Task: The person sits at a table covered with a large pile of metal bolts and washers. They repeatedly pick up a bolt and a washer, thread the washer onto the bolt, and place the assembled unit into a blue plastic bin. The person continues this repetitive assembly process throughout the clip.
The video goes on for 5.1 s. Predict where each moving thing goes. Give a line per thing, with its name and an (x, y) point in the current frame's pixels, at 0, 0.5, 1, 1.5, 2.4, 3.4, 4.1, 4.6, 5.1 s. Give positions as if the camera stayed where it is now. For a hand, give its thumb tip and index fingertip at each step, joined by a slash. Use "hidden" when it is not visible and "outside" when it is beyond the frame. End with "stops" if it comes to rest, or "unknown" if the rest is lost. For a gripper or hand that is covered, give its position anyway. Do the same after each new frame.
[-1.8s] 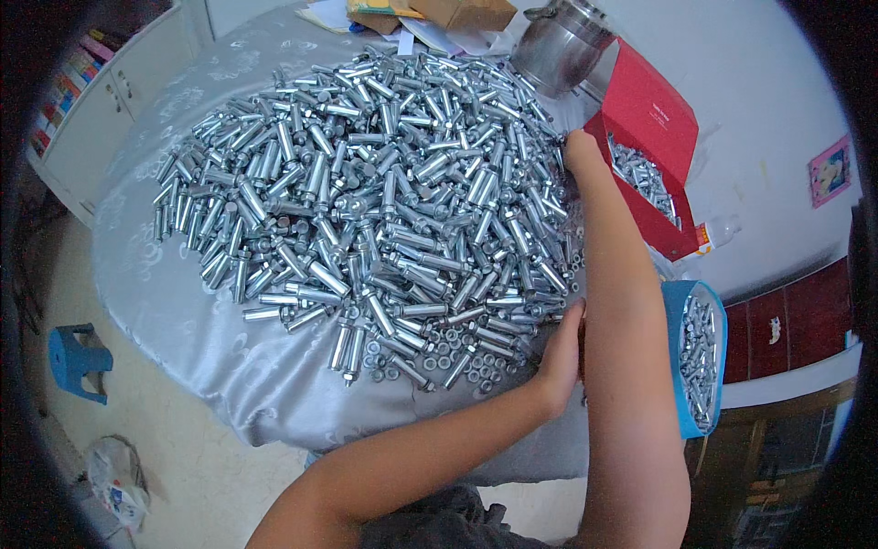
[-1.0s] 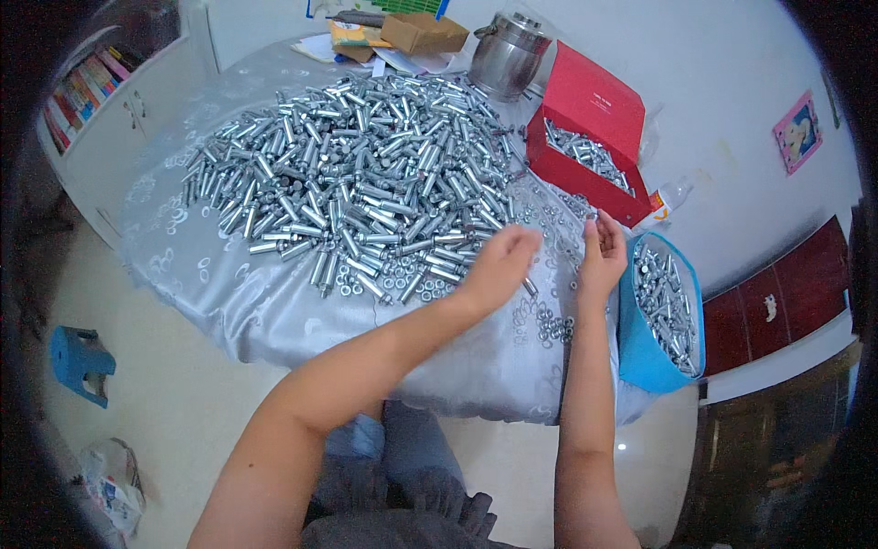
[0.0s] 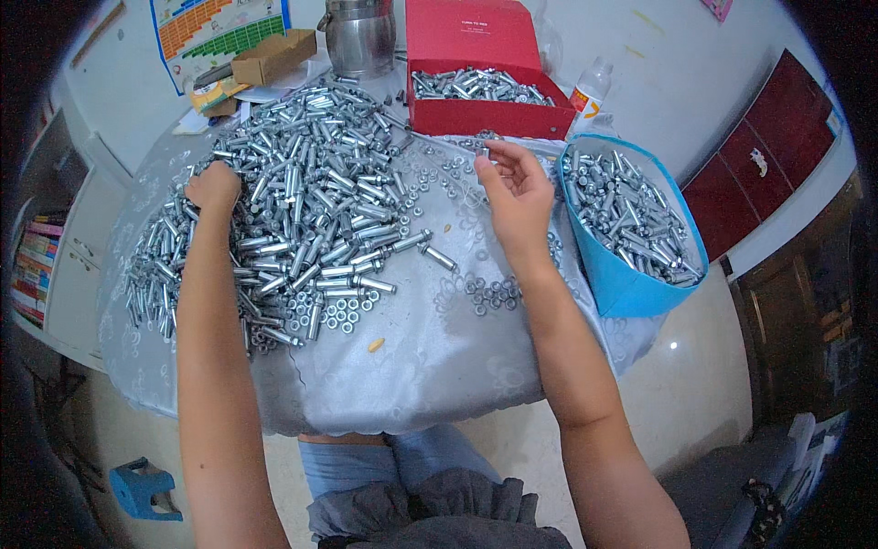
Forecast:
metal anchor sleeve: (481, 154) (479, 152) (441, 181) (407, 206) (407, 198) hidden hidden hidden hidden
threaded metal bolt: hidden hidden (345, 158) (361, 179) (391, 195) (404, 212) (403, 215) (414, 234) (408, 248)
small metal washer: hidden hidden hidden hidden hidden hidden (482, 253) (420, 235) (419, 245)
left hand: (223, 177)/(220, 177) (225, 170)/(223, 174) (348, 168)/(363, 165) (365, 186)/(370, 175) (389, 196)/(395, 176) (397, 195)/(396, 234) (399, 210)/(403, 231) (404, 225)/(412, 238) (407, 233)/(411, 250)
right hand: (480, 164)/(488, 147) (475, 160)/(483, 145) (455, 169)/(454, 159) (424, 200)/(423, 192) (422, 203)/(423, 193) (413, 222)/(415, 211) (486, 256)/(495, 243) (427, 244)/(427, 243) (424, 241)/(427, 241)

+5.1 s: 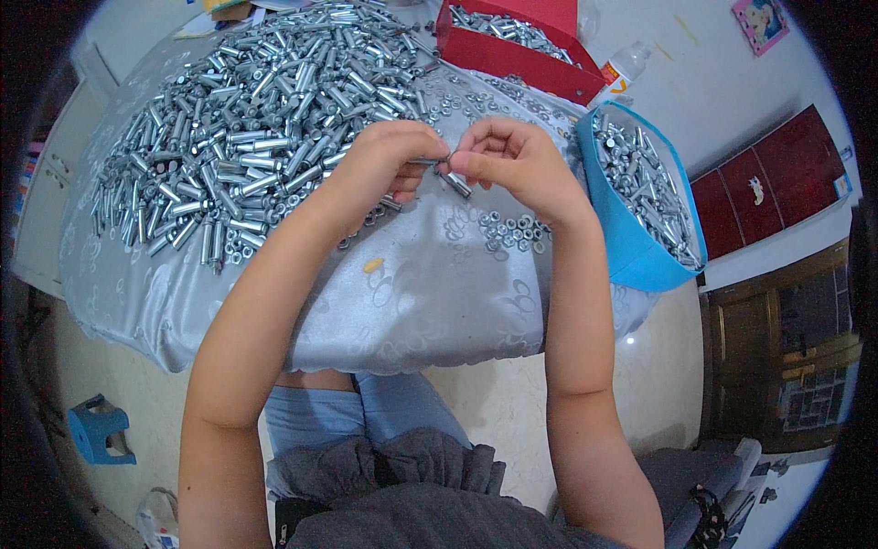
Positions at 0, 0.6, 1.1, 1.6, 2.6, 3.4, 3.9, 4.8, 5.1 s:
threaded metal bolt: (436, 161) hidden hidden hidden (441, 128) (444, 138) hidden hidden hidden
small metal washer: hidden hidden hidden hidden (499, 114) (451, 138) (446, 136) hidden hidden
left hand: (439, 143)/(439, 163) (437, 98)/(428, 152) (440, 111)/(432, 152) (439, 120)/(433, 154) (440, 125)/(436, 158) (440, 126)/(440, 155) (438, 123)/(436, 151) (428, 104)/(432, 136) (405, 93)/(412, 116)
right hand: (458, 155)/(458, 158) (441, 139)/(438, 131) (454, 130)/(450, 125) (533, 137)/(537, 137) (503, 121)/(501, 113) (456, 139)/(447, 127) (452, 138)/(443, 126) (433, 143)/(437, 115) (422, 192)/(420, 173)

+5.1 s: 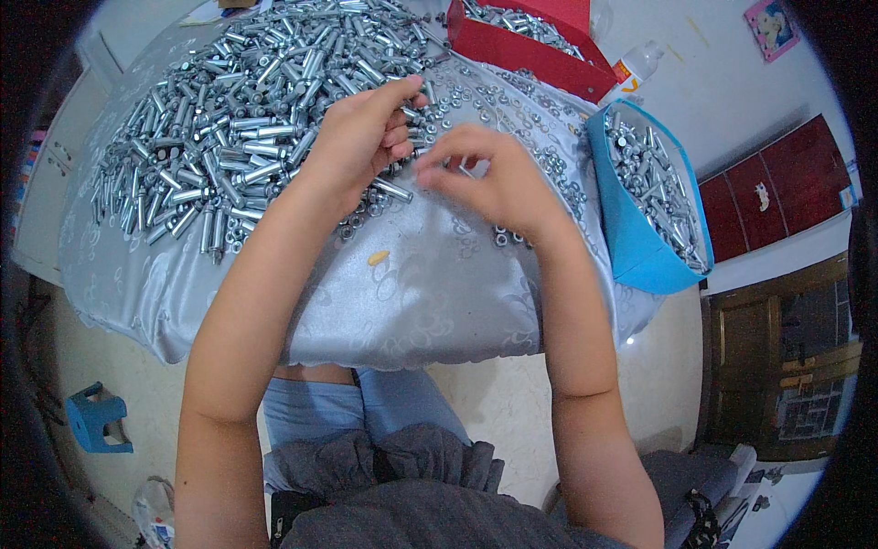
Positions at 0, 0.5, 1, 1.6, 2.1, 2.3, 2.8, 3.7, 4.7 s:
metal anchor sleeve: hidden hidden hidden (424, 120) (419, 124) (421, 124) (422, 124) (426, 126) (427, 144)
metal hex nut: hidden (387, 201) (396, 187) (442, 114) (433, 122) (434, 123) (435, 122) (438, 127) (444, 147)
left hand: (416, 81)/(422, 106) (430, 91)/(425, 118) (427, 91)/(423, 115) (433, 99)/(426, 130) (427, 93)/(428, 121) (426, 91)/(431, 116) (427, 93)/(433, 119) (427, 102)/(425, 127) (433, 111)/(439, 134)
right hand: (431, 183)/(428, 164) (403, 210)/(403, 196) (407, 198)/(417, 182) (449, 124)/(449, 109) (443, 139)/(444, 116) (446, 138)/(446, 116) (451, 137)/(445, 113) (445, 148)/(454, 116) (437, 161)/(448, 140)

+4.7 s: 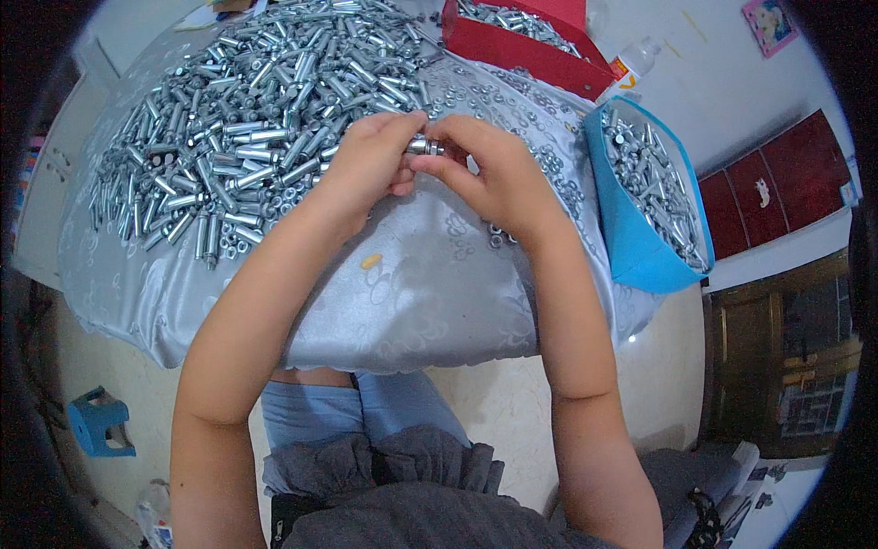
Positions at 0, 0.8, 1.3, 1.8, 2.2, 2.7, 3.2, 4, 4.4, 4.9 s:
metal anchor sleeve: hidden hidden hidden hidden hidden (478, 99) (480, 104) (473, 100) (471, 110) (465, 115)
threaded metal bolt: hidden hidden hidden hidden hidden hidden hidden (378, 26) (397, 86) (424, 100)
left hand: (424, 112)/(430, 135) (339, 60)/(396, 78) (349, 56)/(426, 77) (344, 55)/(417, 77) (353, 59)/(387, 78) (231, 50)/(228, 51) (263, 47)/(247, 47) (383, 39)/(384, 35) (401, 86)/(402, 71) (412, 93)/(412, 76)
right hand: (427, 162)/(438, 141) (464, 102)/(448, 150) (447, 69)/(455, 66) (441, 46)/(447, 47) (444, 70)/(451, 66) (500, 111)/(495, 101) (498, 111)/(491, 104) (490, 112)/(484, 101) (480, 120)/(475, 105) (471, 125)/(466, 110)

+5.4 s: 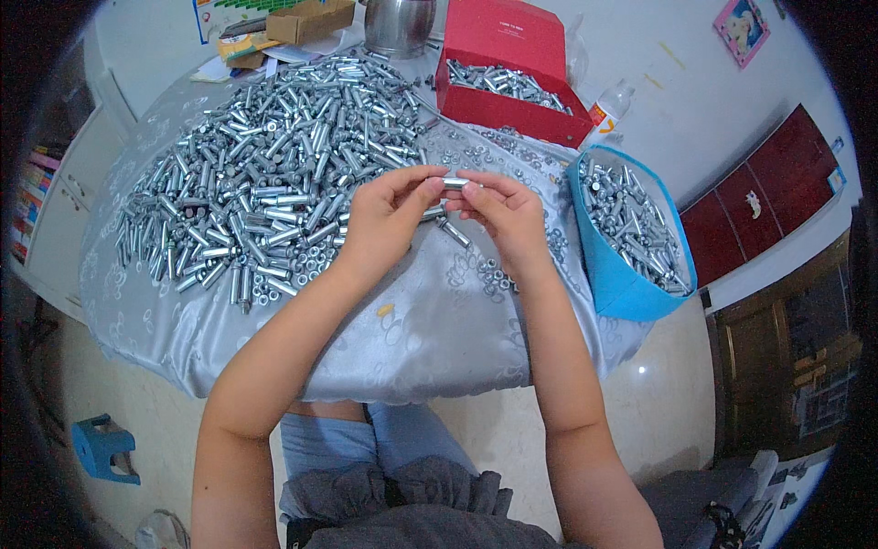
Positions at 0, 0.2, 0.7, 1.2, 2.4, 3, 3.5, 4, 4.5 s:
threaded metal bolt: (439, 183) (440, 185) (442, 193) (435, 193) (441, 197) stops
left hand: (437, 186)/(442, 174) (442, 189)/(447, 193) (437, 183)/(436, 215) (432, 183)/(434, 207) (435, 189)/(436, 213) stops
right hand: (466, 190)/(460, 178) (466, 190)/(461, 183) (521, 172)/(516, 168) (541, 165)/(539, 161) (530, 224)/(531, 215) (527, 236)/(530, 233) (539, 247)/(538, 240) (540, 255)/(540, 246) (539, 256)/(547, 246)

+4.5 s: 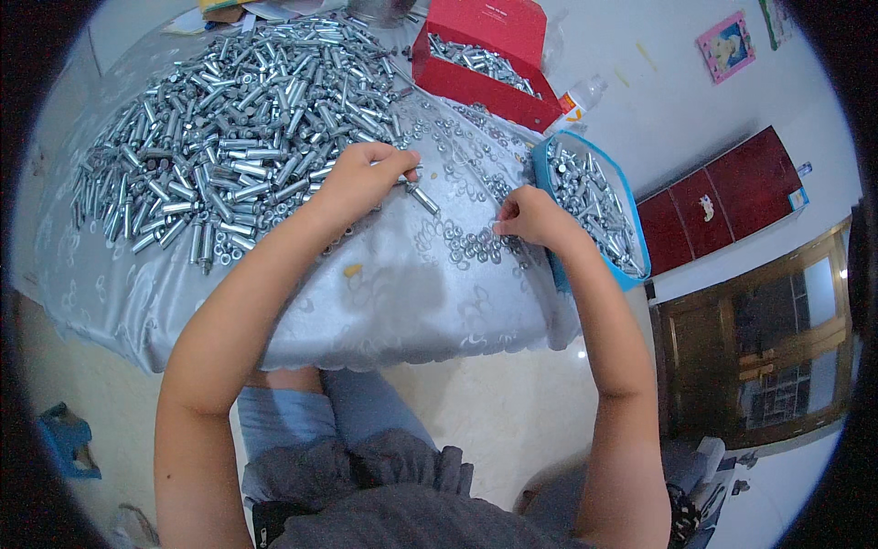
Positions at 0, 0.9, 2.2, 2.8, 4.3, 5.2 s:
small metal washer: (495, 228) (420, 176) (433, 182) hidden hidden hidden
metal hex nut: hidden hidden hidden (445, 237) (425, 180) (421, 184)
right hand: (501, 229)/(508, 220) (429, 176)/(422, 166) (416, 197)/(430, 180) (448, 241)/(457, 234) (437, 171)/(435, 178) (426, 194)/(434, 179)

